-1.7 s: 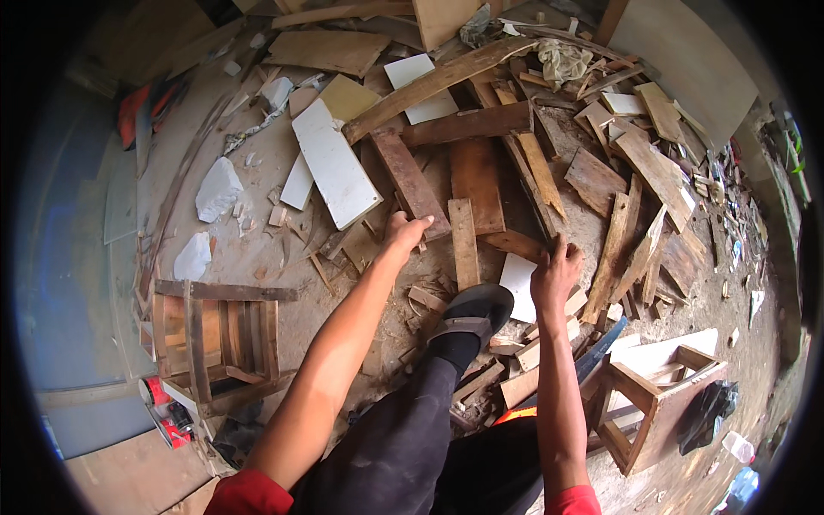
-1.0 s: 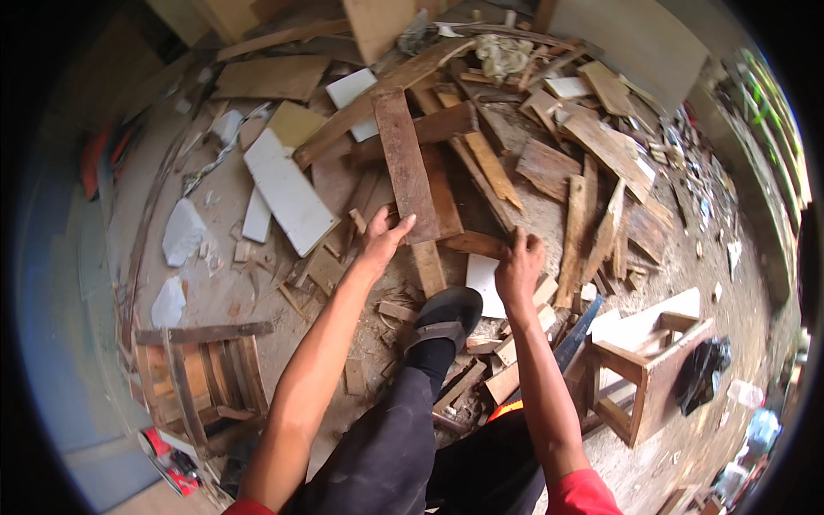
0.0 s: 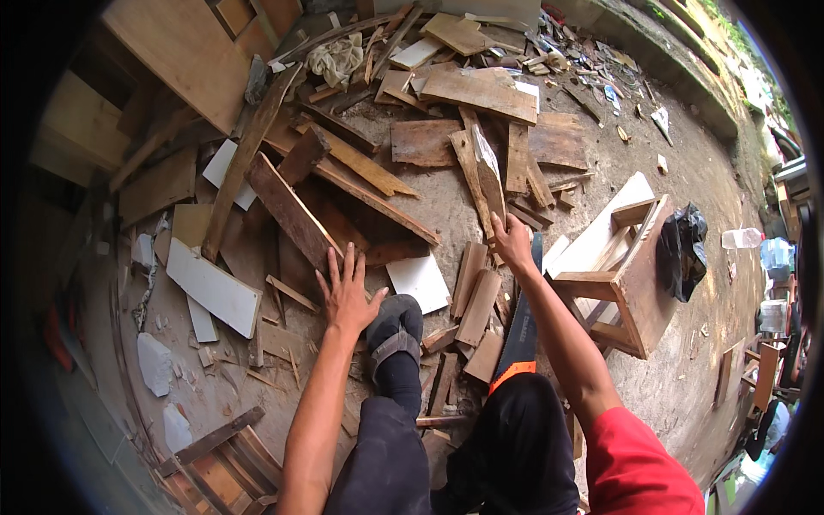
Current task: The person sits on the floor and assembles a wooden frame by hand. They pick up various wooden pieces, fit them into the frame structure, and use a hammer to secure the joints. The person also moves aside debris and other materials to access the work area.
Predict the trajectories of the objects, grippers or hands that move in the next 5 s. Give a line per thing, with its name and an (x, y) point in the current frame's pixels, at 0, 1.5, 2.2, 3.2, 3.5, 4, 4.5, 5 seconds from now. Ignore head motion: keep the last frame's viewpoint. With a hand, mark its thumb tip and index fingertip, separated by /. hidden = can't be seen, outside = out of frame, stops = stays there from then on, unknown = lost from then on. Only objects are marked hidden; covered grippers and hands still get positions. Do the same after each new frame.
long dark plank: (371, 206) (371, 206) (371, 206) (371, 206) (371, 206) (356, 195) (379, 216) (405, 226)
short dark board: (301, 157) (301, 157) (301, 157) (301, 157) (301, 157) (301, 157) (314, 180) (324, 182)
pointed wooden slat: (489, 174) (476, 168) (494, 170) (458, 191) (447, 200) stops
wide light-brown board: (479, 94) (472, 94) (323, 117) stops
right hand: (495, 215)/(498, 222) (485, 233)/(480, 244) (497, 198)/(489, 208) (478, 238)/(477, 254) (446, 231)/(477, 198) (408, 229)/(413, 224) (425, 252)/(435, 251) (455, 252)/(466, 249)

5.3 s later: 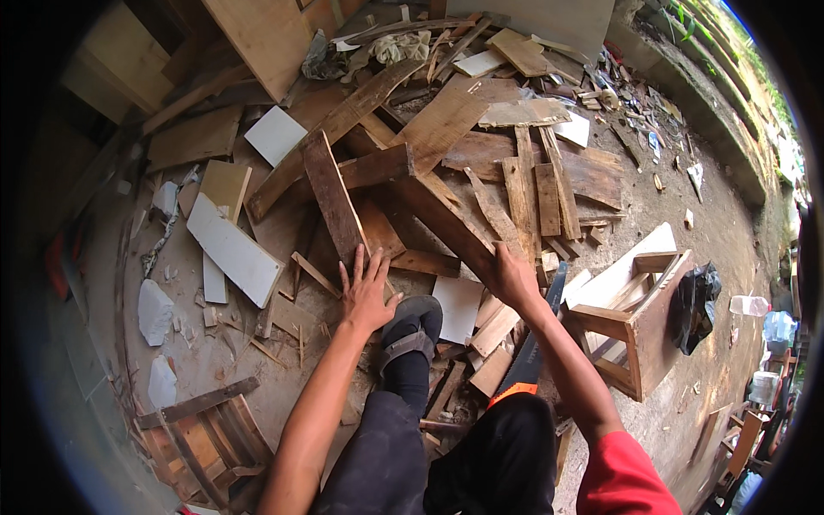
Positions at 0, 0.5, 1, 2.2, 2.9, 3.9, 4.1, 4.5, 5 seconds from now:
dark reddish plank: (335, 197) (324, 202) (322, 204) (323, 205) (322, 204) (288, 257) stops
long dark plank: (444, 225) (431, 230) stops
short dark board: (375, 167) (360, 177) stops
long yellowish slat: (438, 187) (438, 187) (438, 187) (476, 231) (486, 218) (493, 207) stops
left hand: (399, 297)/(385, 258) (398, 295)/(385, 257) (397, 300)/(385, 262) (396, 295)/(384, 260) (366, 249)/(334, 248) (400, 260)/(365, 232) (404, 266)/(382, 227) (394, 245)/(393, 232) (387, 225)/(332, 221)
right hand: (486, 263)/(497, 255) (461, 269)/(478, 264) (411, 184)/(435, 170) (523, 288)/(529, 284) (490, 302)/(511, 270) (485, 303)/(498, 268) (485, 305)/(498, 270) (490, 304)/(502, 269) (485, 303)/(495, 268)

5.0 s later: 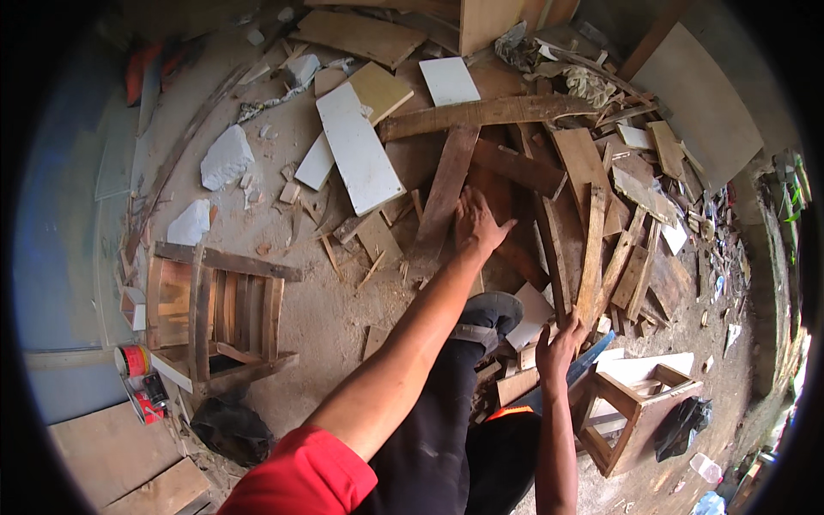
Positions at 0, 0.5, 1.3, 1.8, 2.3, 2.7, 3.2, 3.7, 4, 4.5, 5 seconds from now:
wide orange-brown board: (491, 196) (491, 196) (494, 171) (494, 186) (533, 479) (423, 433) (328, 428) (339, 424) (341, 421) (311, 417) (306, 409)
left hand: (514, 219)/(472, 185) (481, 205)/(466, 202) (473, 166)/(480, 171) (435, 238)/(438, 227) outside/(400, 475) (386, 451)/(386, 451) (295, 449)/(307, 452) (289, 446)/(298, 431) (306, 421)/(327, 407) (280, 436)/(308, 418) (280, 415)/(294, 392)
right hand: (550, 328)/(577, 306) (550, 330)/(577, 309) (556, 325)/(581, 308) (565, 315)/(594, 298) (530, 509)/(496, 471) (444, 454)/(425, 436) (353, 440)/(347, 422) (351, 442)/(356, 430) (338, 441)/(350, 427) (331, 444)/(340, 433) (328, 425)/(343, 422)

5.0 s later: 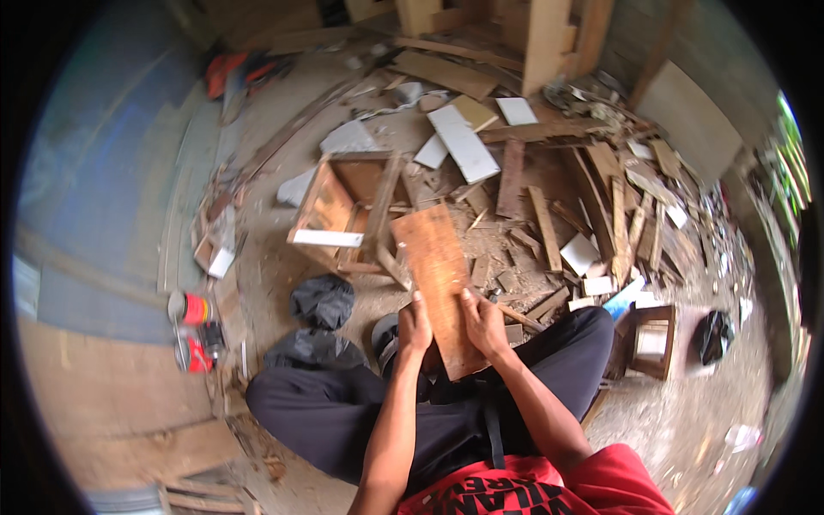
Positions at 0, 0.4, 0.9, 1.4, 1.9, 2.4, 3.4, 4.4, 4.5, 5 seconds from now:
wide orange-brown board: (442, 290) (460, 297) (574, 295) (543, 282) (528, 299) (476, 286) (494, 262) (492, 273) (490, 275) (497, 273)
thin reddish wood strip: hidden hidden (453, 255) (424, 250) (440, 246) (444, 237) (452, 221) stops
left hand: (419, 294)/(423, 288) (433, 286)/(439, 294) (445, 272)/(445, 299) (426, 250)/(443, 273) (443, 236)/(419, 221) (460, 260)/(468, 260) (461, 262)/(471, 257) (458, 271)/(470, 268) stops
right hand: (465, 294)/(466, 309) (480, 299)/(474, 315) (572, 309)/(556, 326) (542, 301)/(528, 314) (524, 317)/(516, 327) (512, 296)/(496, 300) (613, 318)/(602, 324) (660, 377)/(650, 392) (663, 384)/(655, 398) (676, 364)/(659, 373)

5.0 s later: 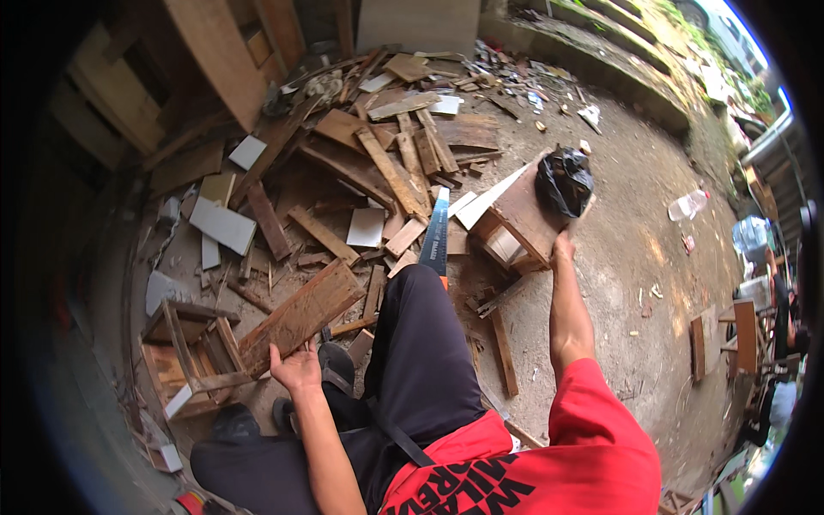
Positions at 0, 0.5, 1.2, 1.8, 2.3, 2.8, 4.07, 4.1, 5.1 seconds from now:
wide orange-brown board: (300, 317) (161, 309) (170, 328) (203, 326) (282, 287) (276, 290) (272, 295) stops
wooden stool with solid top: (528, 219) (536, 189) (281, 246) (270, 275) (264, 242) stops
black plastic bag: (564, 183) (560, 130) (263, 179) (243, 234) (232, 245) stops
large white panel: (491, 197) (491, 197) (491, 197) (491, 197) (491, 197) (491, 197) (539, 168) (536, 164) (469, 168)
left hand: (269, 342)/(280, 326) (130, 363)/(135, 339) (150, 379)/(151, 355) (172, 359)/(179, 339) (282, 294)/(248, 295) (323, 294)/(306, 272) (313, 327)/(314, 307) (311, 324)/(311, 303) (240, 329)/(251, 318)
right hand: (566, 225)/(558, 244) (585, 183)/(582, 202) (319, 202)/(339, 220) (297, 254)/(316, 267) (372, 278)/(380, 283) (500, 246)/(496, 250) (566, 222)/(560, 222) (565, 221)/(558, 221) (502, 210)/(492, 224)

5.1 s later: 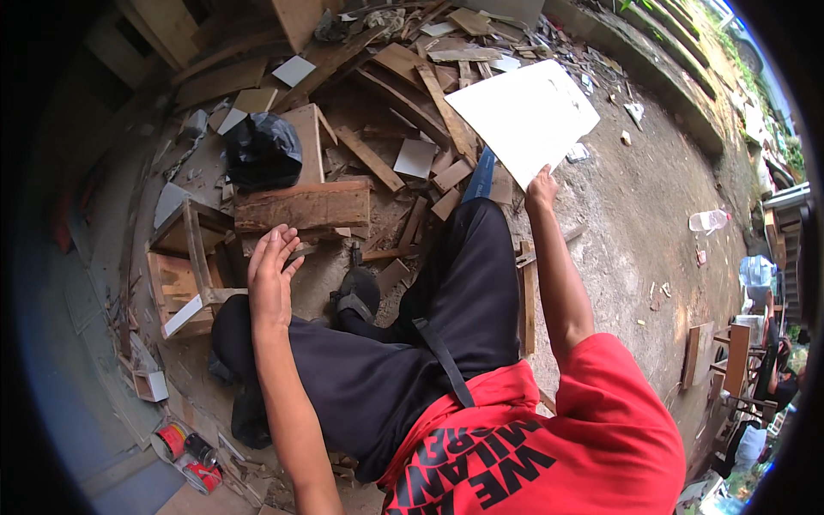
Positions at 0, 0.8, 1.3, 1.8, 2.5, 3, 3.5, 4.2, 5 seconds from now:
large white panel: (525, 118) (539, 174) stops
small pale wood block: (452, 176) (446, 186) (465, 179) (439, 171) (445, 158) (302, 276) (269, 276) (241, 262) (243, 265)
left hand: (275, 233)/(286, 224) (285, 288)/(292, 281) (266, 340)/(277, 332) (273, 338)/(282, 330) (196, 315)/(208, 305) (286, 266)/(295, 254) (262, 294)/(248, 279) (215, 283)/(208, 277) (197, 262)/(204, 264)
right hand: (546, 165)/(532, 177) (443, 174)/(451, 172) (438, 161)/(457, 160) (442, 160)/(451, 164) (446, 167)/(442, 169) (327, 287)/(316, 268) (285, 293)/(270, 265) (252, 272)/(242, 251) (256, 283)/(247, 255)

